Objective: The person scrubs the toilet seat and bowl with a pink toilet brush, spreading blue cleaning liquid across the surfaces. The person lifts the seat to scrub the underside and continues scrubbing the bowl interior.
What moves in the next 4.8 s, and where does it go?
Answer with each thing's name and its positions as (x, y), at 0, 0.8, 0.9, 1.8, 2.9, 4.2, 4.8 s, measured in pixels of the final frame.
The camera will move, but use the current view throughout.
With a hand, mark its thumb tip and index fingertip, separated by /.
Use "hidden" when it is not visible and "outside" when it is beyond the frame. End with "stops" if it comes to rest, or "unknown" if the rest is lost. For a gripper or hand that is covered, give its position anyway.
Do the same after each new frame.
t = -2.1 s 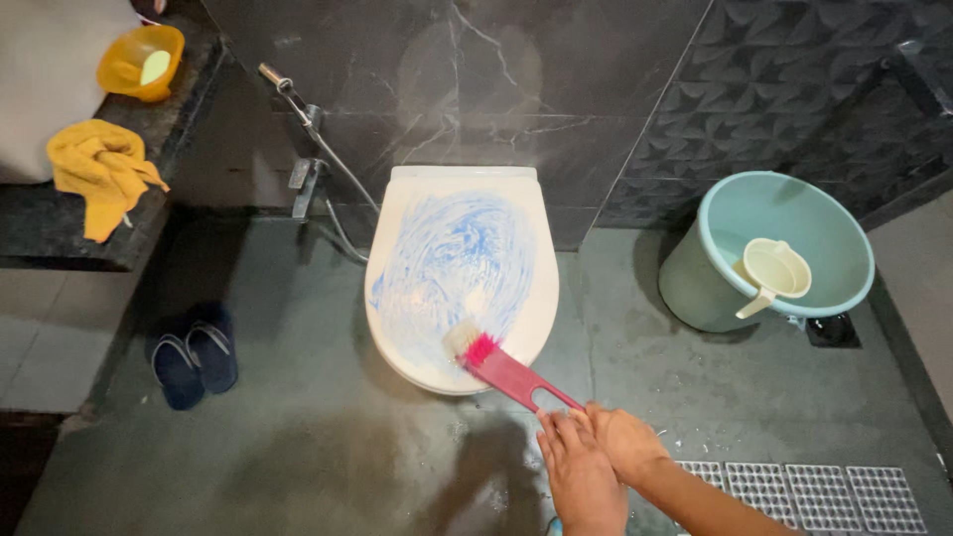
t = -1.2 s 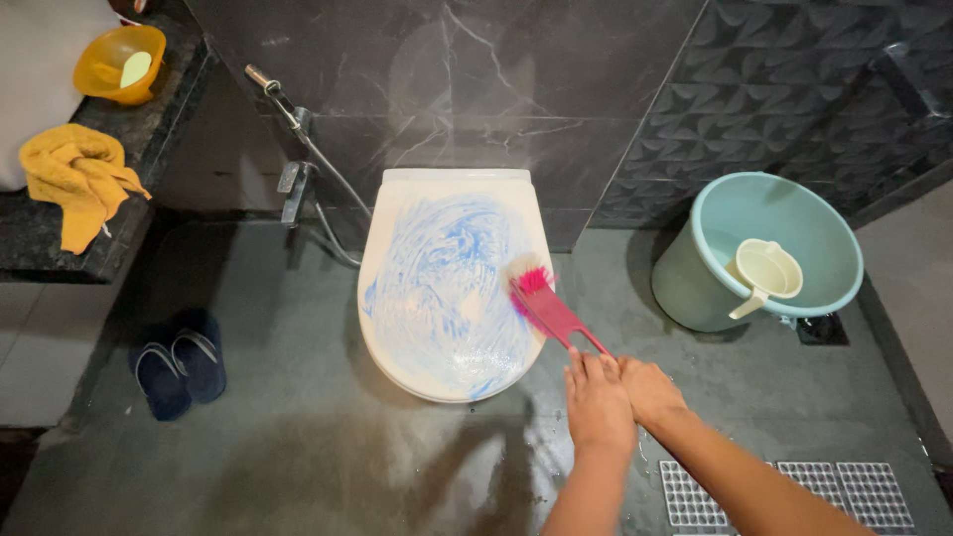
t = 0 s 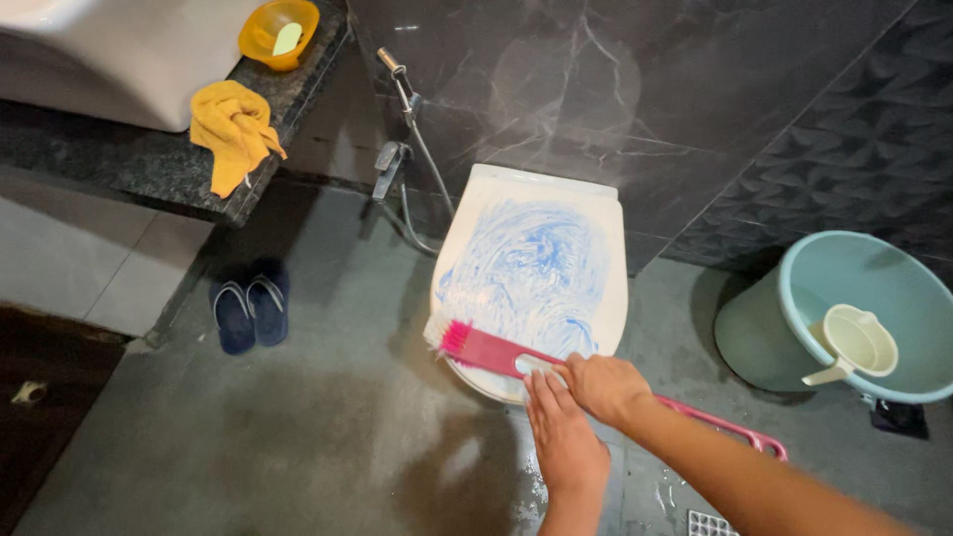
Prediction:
pink toilet brush: (509, 359) (499, 335) (512, 353) (515, 287) (552, 199) (555, 169) (545, 181)
left hand: (583, 428)/(549, 373) (575, 400)/(539, 349) (594, 415)/(557, 363) (590, 351)/(552, 303) (594, 215)/(581, 214) (592, 169)/(576, 172) (581, 174)/(567, 178)
right hand: (558, 369)/(579, 373) (547, 340)/(569, 339) (566, 353)/(586, 351) (560, 295)/(582, 301) (594, 194)/(610, 202) (592, 159)/(605, 169) (584, 174)/(598, 182)

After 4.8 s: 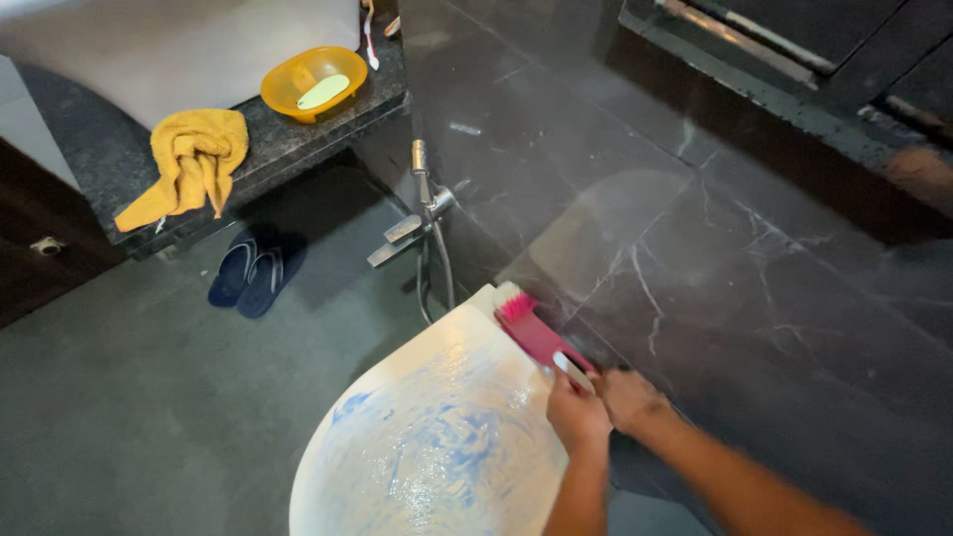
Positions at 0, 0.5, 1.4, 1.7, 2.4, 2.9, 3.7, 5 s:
pink toilet brush: (548, 350) (607, 401) (564, 366) (560, 354) (584, 386) (622, 424) (594, 395) (644, 441)
left hand: (584, 376)/(570, 367) (646, 449)/(612, 418) (597, 401)/(579, 376) (588, 386)/(567, 365) (618, 428)/(593, 405) (656, 470)/(631, 443) (624, 442)/(600, 412) (681, 492)/(657, 473)
right hand: (592, 375)/(609, 388) (654, 434)/(667, 443) (601, 409)/(603, 401) (591, 380)/(603, 392) (622, 430)/(633, 430) (662, 460)/(674, 470) (635, 440)/(641, 443) (691, 481)/(703, 491)

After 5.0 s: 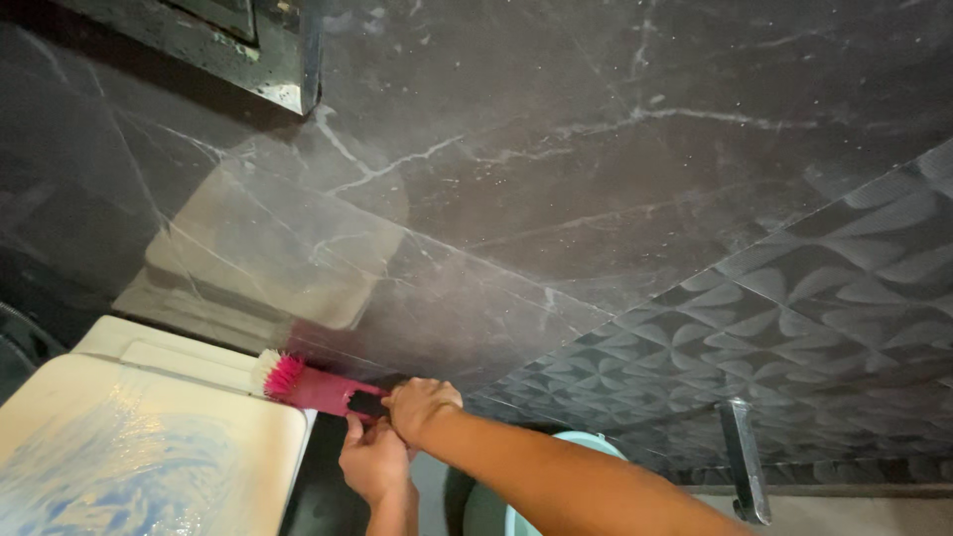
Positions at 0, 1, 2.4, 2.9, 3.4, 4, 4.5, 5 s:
pink toilet brush: (337, 395) (215, 374) (283, 395) (337, 402) (375, 408) (332, 401) (291, 380) (245, 396)
left hand: (383, 417)/(366, 412) (260, 396)/(226, 391) (332, 409)/(297, 405) (380, 418)/(349, 413) (420, 425)/(382, 421) (379, 413)/(341, 410) (338, 399)/(313, 398) (314, 411)/(267, 408)
right hand: (382, 404)/(403, 403) (268, 398)/(280, 396) (332, 410)/(352, 410) (380, 414)/(399, 417) (419, 419)/(438, 419) (376, 411)/(390, 405) (337, 395)/(354, 394) (307, 396)/(334, 408)

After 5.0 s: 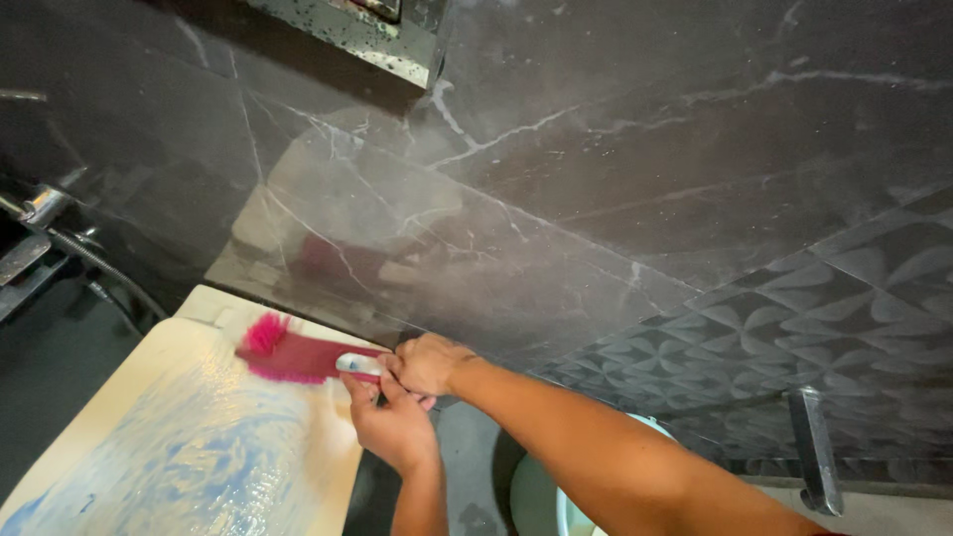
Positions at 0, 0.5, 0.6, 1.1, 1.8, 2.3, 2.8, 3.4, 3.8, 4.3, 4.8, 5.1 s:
pink toilet brush: (326, 360) (343, 372) (336, 365) (259, 347) (358, 389) (354, 387) (251, 365) (315, 388) (345, 406) (189, 428) (114, 513) (167, 430)
left hand: (390, 377)/(346, 372) (405, 394)/(359, 388) (397, 390)/(353, 383) (321, 368)/(274, 360) (420, 407)/(372, 405) (416, 409)/(370, 405) (311, 393)/(267, 382) (354, 434)/(321, 410) (368, 466)/(346, 432) (241, 476)/(201, 452) (202, 530)/(148, 527) (232, 468)/(193, 451)
right hand: (381, 363)/(403, 376) (395, 379)/(421, 379) (387, 376)/(415, 372) (308, 359)/(335, 356) (410, 399)/(435, 390) (406, 399)/(433, 391) (300, 391)/(324, 381) (357, 418)/(375, 431) (376, 449)/(395, 465) (240, 460)/(271, 463) (187, 516)/(229, 508) (223, 460)/(262, 459)

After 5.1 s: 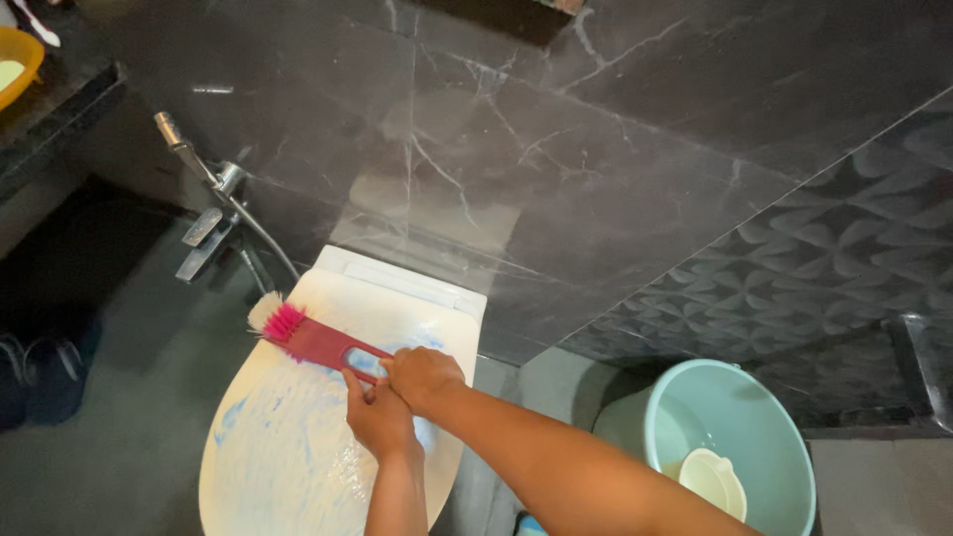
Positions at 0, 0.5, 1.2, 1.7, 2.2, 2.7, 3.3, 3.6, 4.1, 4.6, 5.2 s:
pink toilet brush: (335, 350) (393, 336) (407, 373) (424, 420) (432, 436) (430, 482) (376, 479) (363, 483) (352, 474) (348, 486) (353, 489)
left hand: (386, 383)/(351, 371) (392, 368)/(385, 355) (375, 448)/(376, 444) (316, 488)/(317, 483) (389, 477)/(381, 466) (336, 499)/(336, 493) (377, 513)/(361, 471) (333, 496)/(334, 470) (251, 461)/(257, 478) (227, 485)/(242, 491) (235, 480)/(250, 474)
right hand: (382, 373)/(408, 378) (439, 355)/(458, 370) (461, 389)/(481, 397) (475, 446)/(495, 460) (476, 472)/(491, 486) (471, 531)/outside outside outside outside outside outside

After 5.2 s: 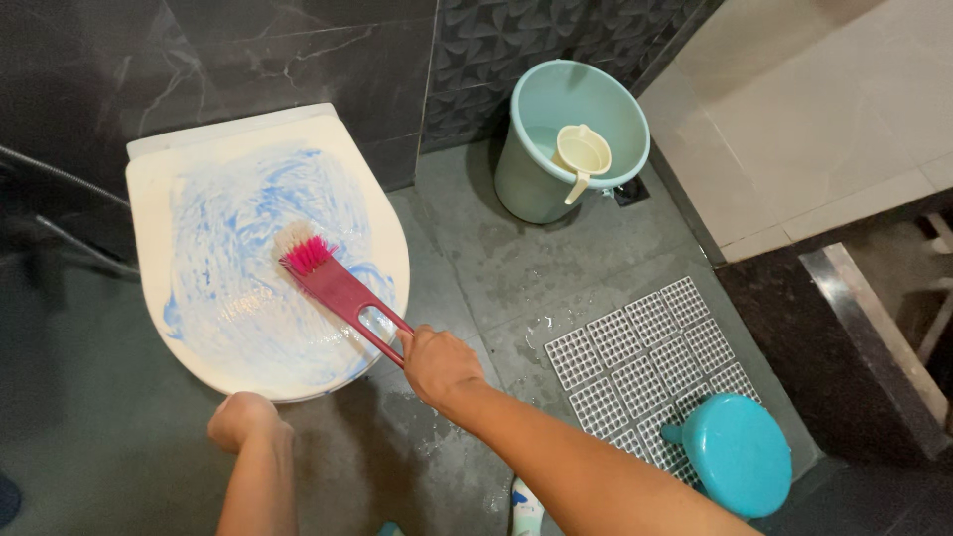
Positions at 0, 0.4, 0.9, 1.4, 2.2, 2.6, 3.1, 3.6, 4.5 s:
pink toilet brush: (353, 301) (356, 304) (368, 316) (328, 251) (286, 121) (233, 24) outside outside outside
white toilet seat lid: (268, 256) (268, 256) (284, 268) (266, 213) (224, 101) (209, 35) (194, 0) outside outside
left hand: (239, 401)/(248, 393) (229, 400)/(240, 390) (235, 397)/(239, 391) (198, 306)/(193, 305) (147, 138)/(101, 128) (95, 34)/(32, 24) outside outside outside
right hand: (401, 332)/(424, 352) (407, 336)/(429, 355) (425, 353)/(446, 373) (389, 303)/(410, 330) (358, 216)/(381, 259) (309, 125)/(336, 178) (261, 36)/(291, 93) (225, 9)/(260, 74) (204, 11)/(242, 79)

